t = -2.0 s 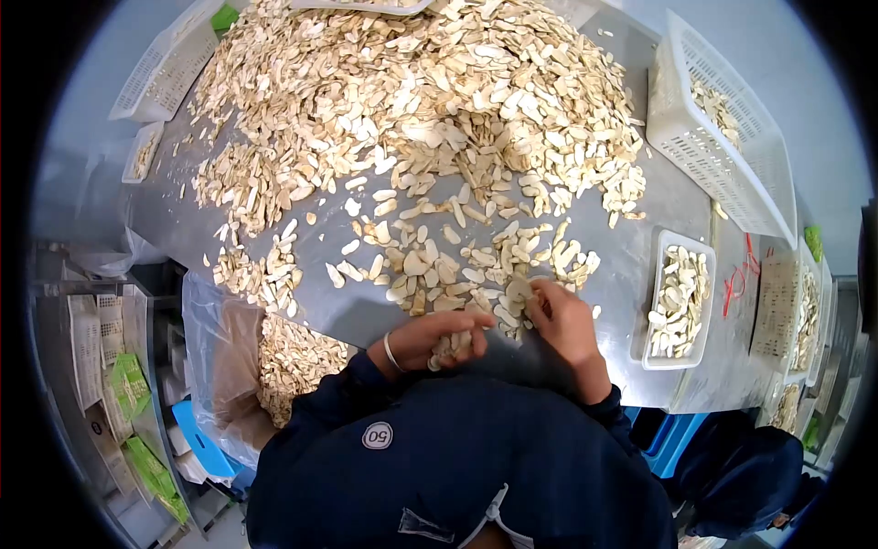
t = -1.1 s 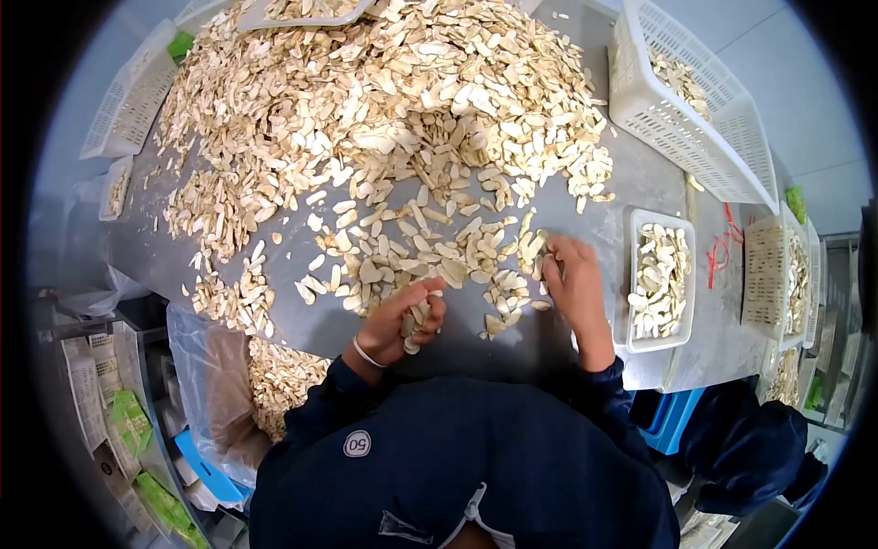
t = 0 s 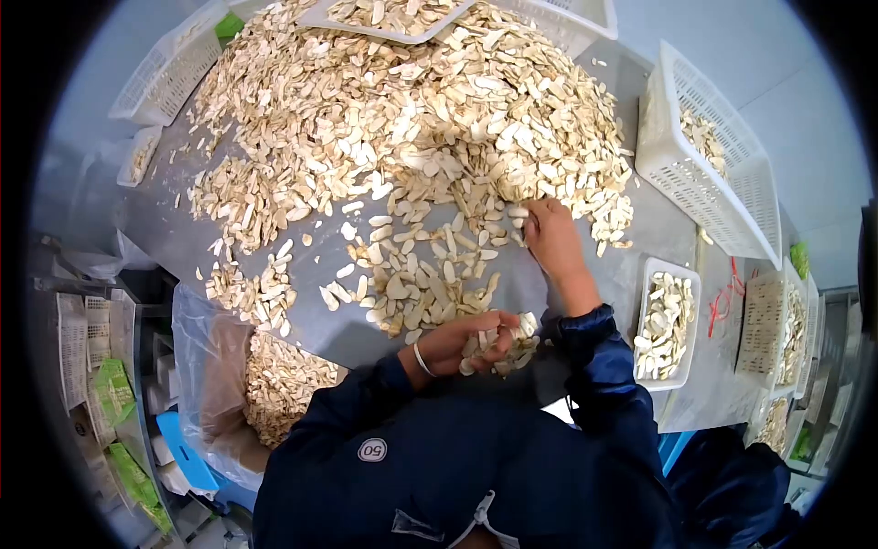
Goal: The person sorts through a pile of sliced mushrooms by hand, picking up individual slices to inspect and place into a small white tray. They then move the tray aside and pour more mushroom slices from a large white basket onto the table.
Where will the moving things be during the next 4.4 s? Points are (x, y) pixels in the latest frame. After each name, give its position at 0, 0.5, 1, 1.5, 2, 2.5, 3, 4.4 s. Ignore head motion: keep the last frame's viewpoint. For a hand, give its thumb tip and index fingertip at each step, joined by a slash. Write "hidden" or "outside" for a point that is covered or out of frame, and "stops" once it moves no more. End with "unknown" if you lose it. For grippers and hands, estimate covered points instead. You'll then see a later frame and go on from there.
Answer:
handful of mushroom slices: (480, 347) (489, 335) (494, 336) (489, 344) (494, 346) (497, 345) (492, 350) (493, 341)
broad mushroom slice: hidden hidden (526, 254) (536, 238) (575, 267) (454, 52) hidden hidden
left hand: (494, 316)/(518, 325) (506, 303)/(529, 307) (506, 302)/(523, 315) (506, 319)/(521, 324) (508, 323)/(524, 325) stops
right hand: (531, 220)/(527, 206) (517, 239)/(520, 233) (523, 262)/(526, 254) (541, 247)/(539, 247) (585, 268)/(581, 256) (484, 76)/(468, 37) (553, 189)/(550, 182) (565, 225)/(558, 217)

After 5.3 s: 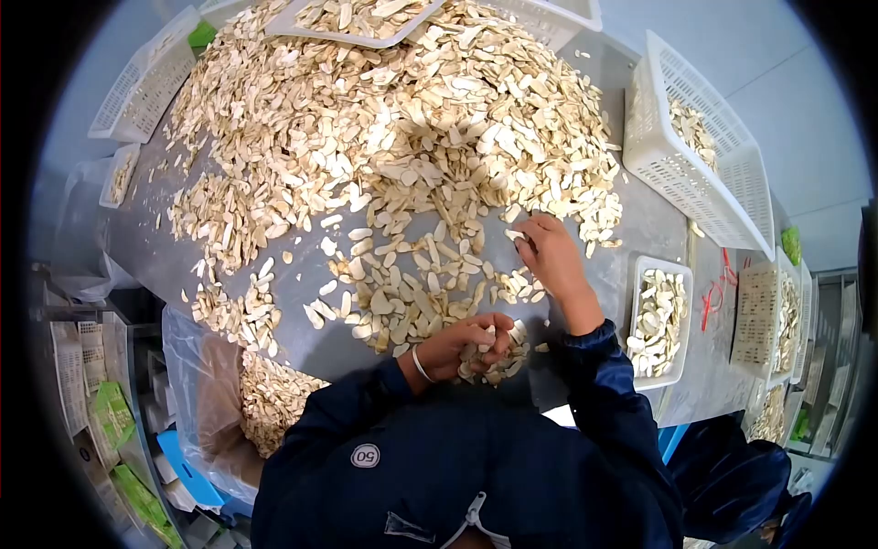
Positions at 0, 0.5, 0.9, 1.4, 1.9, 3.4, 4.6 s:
handful of mushroom slices: (479, 351) (476, 351) (477, 351) (485, 360) (497, 367) (503, 380) (486, 361)
small mushroom slice: (514, 235) (524, 233) (529, 245) (548, 260) hidden hidden hidden
left hand: (491, 338)/(513, 329) (489, 336)/(511, 326) (490, 337)/(512, 327) (494, 339)/(512, 333) (502, 340)/(522, 345) (512, 351)/(518, 350) (498, 329)/(514, 330)
right hand: (521, 239)/(520, 224) (533, 242)/(526, 224) (531, 250)/(523, 239) (552, 270)/(540, 255) (557, 339)/(550, 331) (531, 379)/(528, 375) (555, 314)/(554, 305)

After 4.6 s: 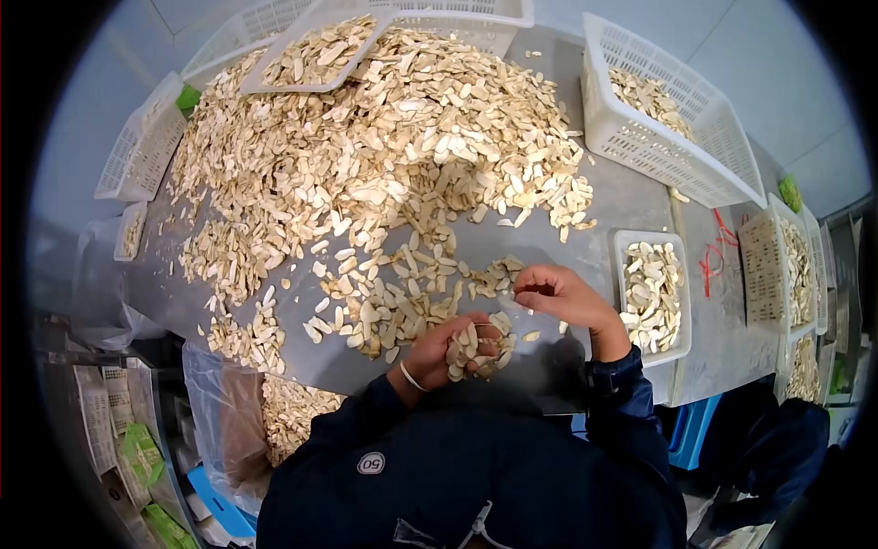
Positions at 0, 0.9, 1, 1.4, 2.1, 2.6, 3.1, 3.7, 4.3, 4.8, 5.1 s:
right hand: (523, 295)/(522, 287) (494, 270)/(489, 259) (488, 227)/(484, 217) (502, 244)/(501, 236) (521, 219)/(528, 214) (517, 255)/(520, 244) (516, 285)/(514, 278) (526, 236)/(527, 228) (532, 221)/(537, 224) (516, 236)/(520, 231) (553, 237)/(559, 229)

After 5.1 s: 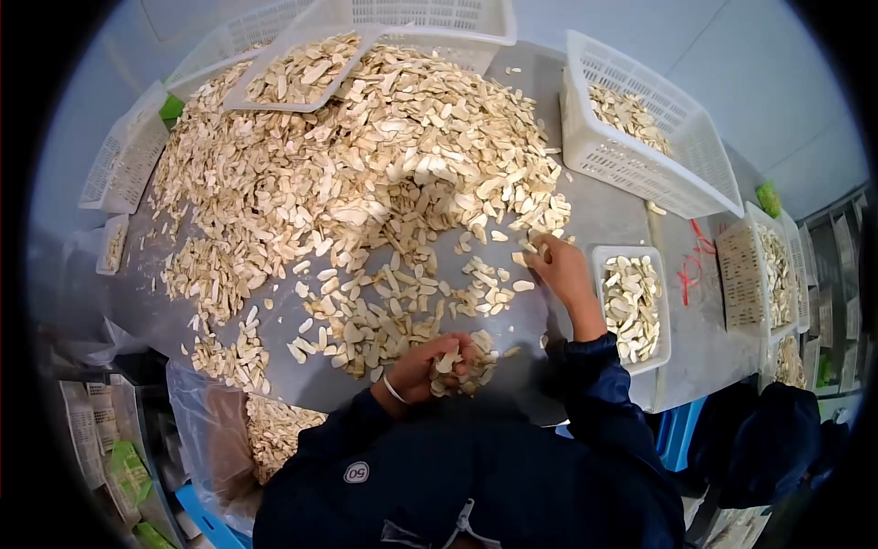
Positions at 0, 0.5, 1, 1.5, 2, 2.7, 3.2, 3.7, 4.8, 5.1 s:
handful of mushroom slices: (446, 369) (447, 370) (446, 368) (450, 369) (449, 368) (460, 352) (465, 345) (468, 340) (618, 253) (635, 283)
small mushroom slice: (530, 247) (536, 303) hidden hidden hidden hidden hidden hidden hidden hidden
left hand: (453, 342)/(467, 342) (455, 341)/(469, 344) (452, 342)/(468, 344) (454, 341)/(471, 347) (455, 340)/(472, 344) (450, 321)/(473, 319) (449, 316)/(472, 312) (464, 307)/(482, 312) (638, 219)/(639, 222) (636, 262)/(641, 240)
right hand: (532, 255)/(538, 247) (537, 301)/(538, 306) (554, 315)/(559, 308) (496, 299)/(502, 293) (513, 285)/(505, 292) (521, 285)/(508, 286) (514, 297)/(496, 303) (528, 320)/(524, 315) (604, 402)/(612, 398) (606, 403)/(612, 404)

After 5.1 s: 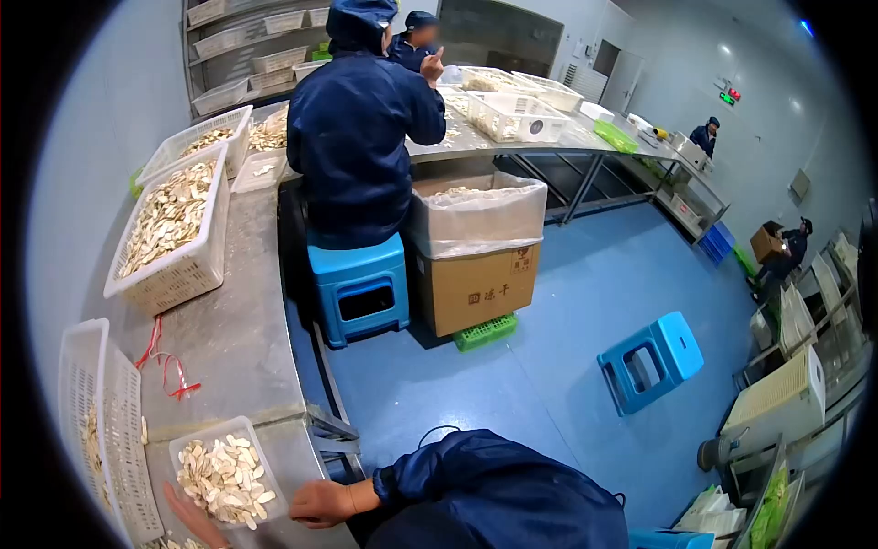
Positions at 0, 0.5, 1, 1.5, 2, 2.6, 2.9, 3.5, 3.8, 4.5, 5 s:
small white plastic tray: (226, 475) (226, 475) (226, 475) (226, 470) (226, 475) (222, 481) (180, 515) hidden hidden (215, 494) (223, 548)
left hand: (185, 494)/(169, 484) (260, 518)/(244, 502) (240, 515)/(228, 499) (230, 510)/(213, 487) (240, 506)/(217, 483) outside unknown
right hand: (303, 521)/(300, 515) (301, 517)/(283, 510) (298, 515)/(277, 510) (297, 512)/(277, 507) (302, 516)/(278, 507) (282, 509)/(265, 509) (246, 525)/(224, 533) unknown

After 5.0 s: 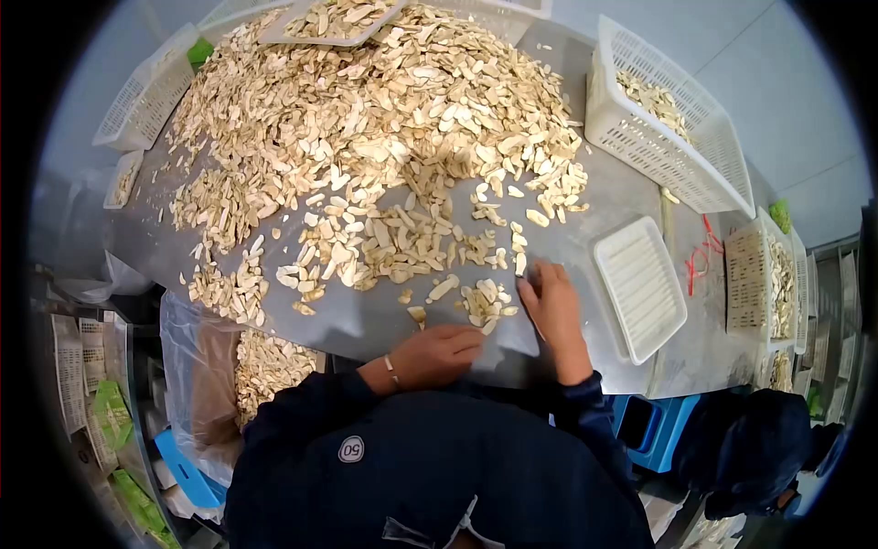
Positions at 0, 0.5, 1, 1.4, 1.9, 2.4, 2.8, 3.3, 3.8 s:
oval mushroom slice: (520, 264) (535, 256) (539, 270) (519, 259) hidden hidden hidden hidden hidden
loose heap of mushroom slices: (384, 247) (384, 247) (384, 247) (384, 247) (364, 255) (356, 255) (303, 273) (271, 279) (249, 274)
left hand: (469, 360)/(478, 352) (481, 359)/(493, 352) (343, 328)/(348, 323) (343, 324)/(346, 319) (374, 347)/(377, 338) (417, 332)/(425, 312) (355, 311)/(358, 297) (300, 303)/(299, 289) (273, 296)/(267, 286)
right hand: (527, 283)/(535, 268) (539, 264)/(535, 265) (539, 281)/(544, 269) (505, 322)/(529, 275) (378, 301)/(363, 257) (363, 250)/(353, 216) (300, 256)/(292, 236) (297, 250)/(285, 235) (272, 253)/(259, 241)

